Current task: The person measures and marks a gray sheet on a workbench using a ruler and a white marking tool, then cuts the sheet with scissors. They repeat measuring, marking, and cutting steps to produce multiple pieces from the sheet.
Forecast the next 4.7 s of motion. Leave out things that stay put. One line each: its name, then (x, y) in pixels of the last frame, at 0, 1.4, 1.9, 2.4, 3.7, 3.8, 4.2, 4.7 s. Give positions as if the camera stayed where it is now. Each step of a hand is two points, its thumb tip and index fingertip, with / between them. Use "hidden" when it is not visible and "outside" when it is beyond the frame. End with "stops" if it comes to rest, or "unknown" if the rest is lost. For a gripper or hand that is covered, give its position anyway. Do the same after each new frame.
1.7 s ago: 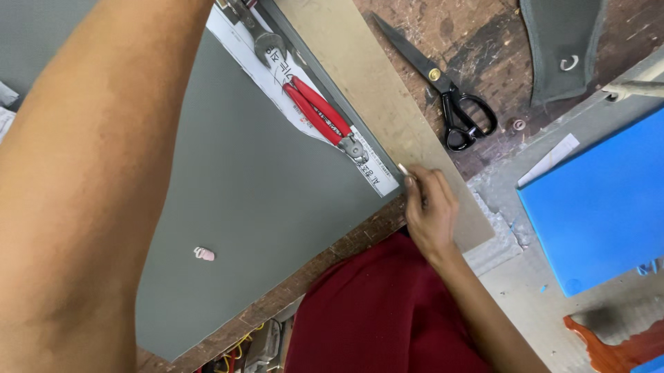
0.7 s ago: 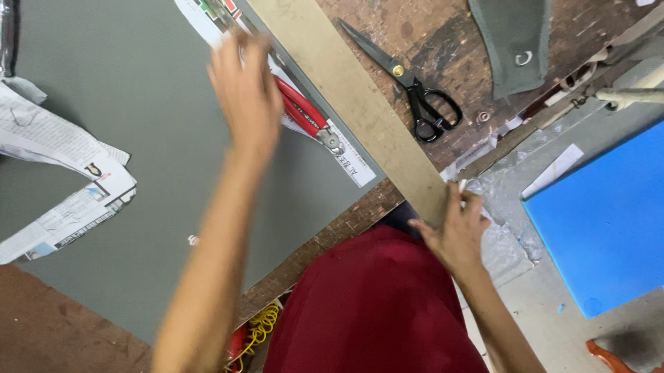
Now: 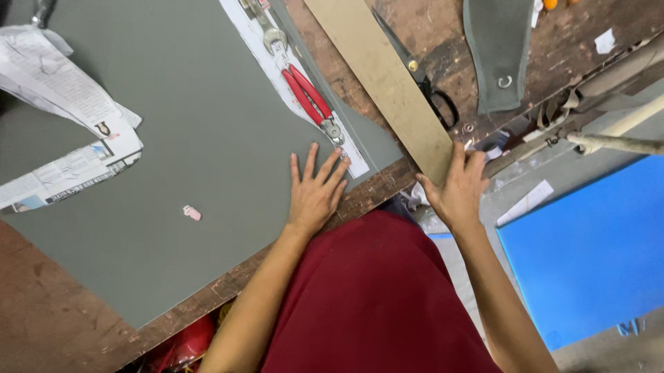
long tan ruler: (373, 62) (454, 29) (510, 29) stops
white chalk stick: (468, 145) (418, 50) (409, 47) stops
black scissors: (418, 75) (418, 75) (404, 81) (417, 146) (399, 209) (396, 205) (388, 196) (381, 189)
left hand: (343, 181)/(346, 158) (343, 186)/(341, 163) (345, 175)/(343, 164) (353, 168)/(351, 151) (356, 166)/(352, 145) (357, 165)/(352, 144) (358, 167)/(344, 144) (359, 170)/(344, 145)
right hand: (417, 178)/(458, 141) (420, 70)/(422, 34) (421, 130)/(432, 104) (450, 178)/(442, 170) (427, 240)/(416, 231) (425, 238)/(413, 226) (416, 230)/(407, 221) (411, 222)/(402, 212)

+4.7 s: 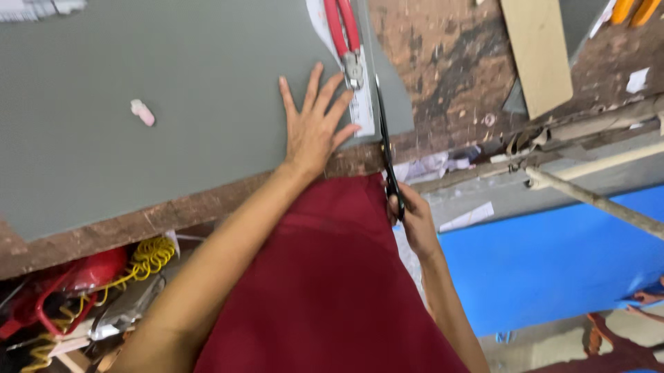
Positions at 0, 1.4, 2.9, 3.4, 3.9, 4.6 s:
black scissors: (387, 151) (386, 114) (382, 75) (380, 73) (382, 72) (379, 35)
left hand: (357, 128)/(350, 95) (362, 133)/(354, 101) (362, 141)/(354, 109) outside outside outside
right hand: (391, 198)/(383, 186) (387, 160)/(378, 152) (384, 123)/(376, 116) (383, 121)/(376, 113) (382, 119)/(374, 111) (381, 88)/(374, 83)

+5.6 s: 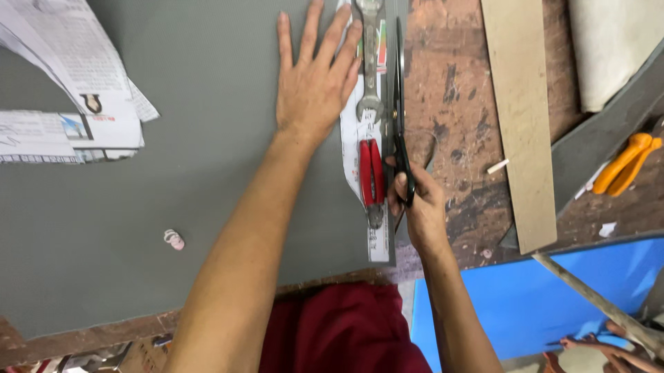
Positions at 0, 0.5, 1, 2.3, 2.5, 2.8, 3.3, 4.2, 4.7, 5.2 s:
black scissors: (399, 118) (399, 99) (400, 79) (408, 241) (417, 242) (443, 230) (471, 194) (457, 197) (406, 266) (374, 272)
tapered gray sheet offcut: (430, 164) (430, 164) (430, 164) (430, 164) (430, 164) (430, 164) (411, 171) (451, 249) stops
left hand: (358, 63)/(357, 22) (359, 63)/(357, 23) (359, 66)/(357, 24) (329, 38)/(336, 11) (329, 30)/outside (314, 102)/(308, 75) (424, 206)/(424, 175) (341, 256)/(349, 226) (331, 221)/(334, 190) (336, 232)/(343, 194)
right hand: (398, 172)/(389, 160) (399, 155)/(389, 145) (399, 139)/(388, 131) (415, 282)/(404, 276) (426, 284)/(413, 277) (450, 275)/(438, 267) (488, 238)/(473, 230) (474, 234)/(456, 224) (429, 303)/(417, 296) (385, 320)/(374, 301)

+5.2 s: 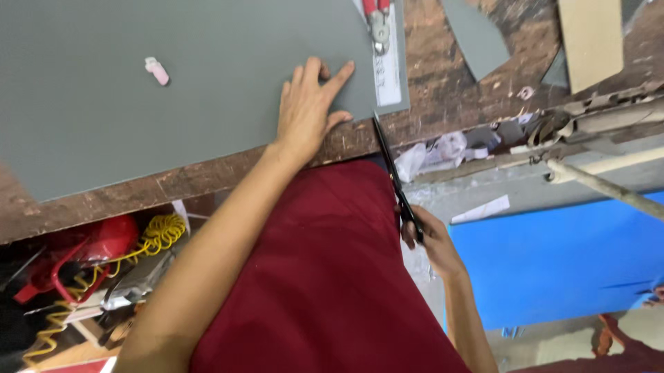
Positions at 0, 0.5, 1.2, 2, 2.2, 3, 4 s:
black scissors: (395, 178) (382, 177) (380, 161) (379, 143) (380, 137) (388, 127) (398, 119)
left hand: (347, 119)/(351, 63) (342, 123)/(352, 68) (345, 125)/(344, 60) (345, 128)/(344, 63) (346, 130)/(344, 65) (343, 135)/(342, 69) (342, 140)/(342, 80)
right hand: (409, 226)/(396, 212) (385, 224)/(379, 207) (382, 206)/(375, 193) (382, 189)/(374, 179) (385, 186)/(376, 175) (400, 176)/(391, 163) (419, 162)/(410, 152)

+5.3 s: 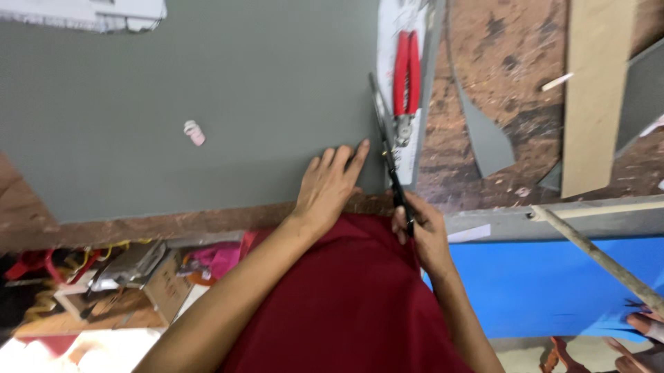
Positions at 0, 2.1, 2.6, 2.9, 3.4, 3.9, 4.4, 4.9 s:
black scissors: (389, 155) (377, 122) (374, 112) (373, 98) (371, 79) (368, 57) (366, 33) (358, 23)
right hand: (398, 208)/(389, 195) (374, 178)/(369, 163) (370, 166)/(365, 152) (368, 155)/(364, 141) (364, 135)/(359, 123) (357, 115)/(353, 105) (352, 99)/(346, 90) (338, 81)/(332, 76)

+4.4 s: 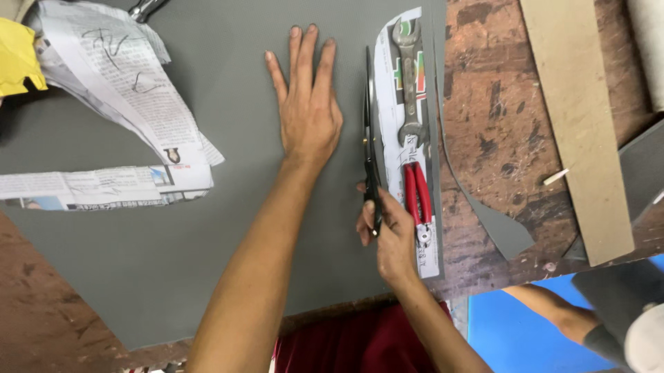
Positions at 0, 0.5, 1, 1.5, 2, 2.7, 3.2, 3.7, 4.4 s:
black scissors: (369, 145) (361, 140) (353, 134) (345, 133) (356, 118) (343, 103) (340, 91) (340, 75) (358, 53)
left hand: (322, 84)/(330, 43) (322, 61)/(318, 29) (321, 57)/(325, 28) (322, 66)/(327, 37) (334, 63)/(338, 31) (309, 68)/(325, 32) (305, 61)/(321, 31) (297, 58)/(316, 28) (286, 51)/(301, 23)
right hand: (367, 205)/(360, 191) (353, 195)/(346, 182) (337, 186)/(330, 174) (325, 187)/(315, 174) (329, 167)/(322, 154) (306, 151)/(298, 134) (299, 135)/(292, 115) (296, 115)/(290, 95) (306, 87)/(302, 69)

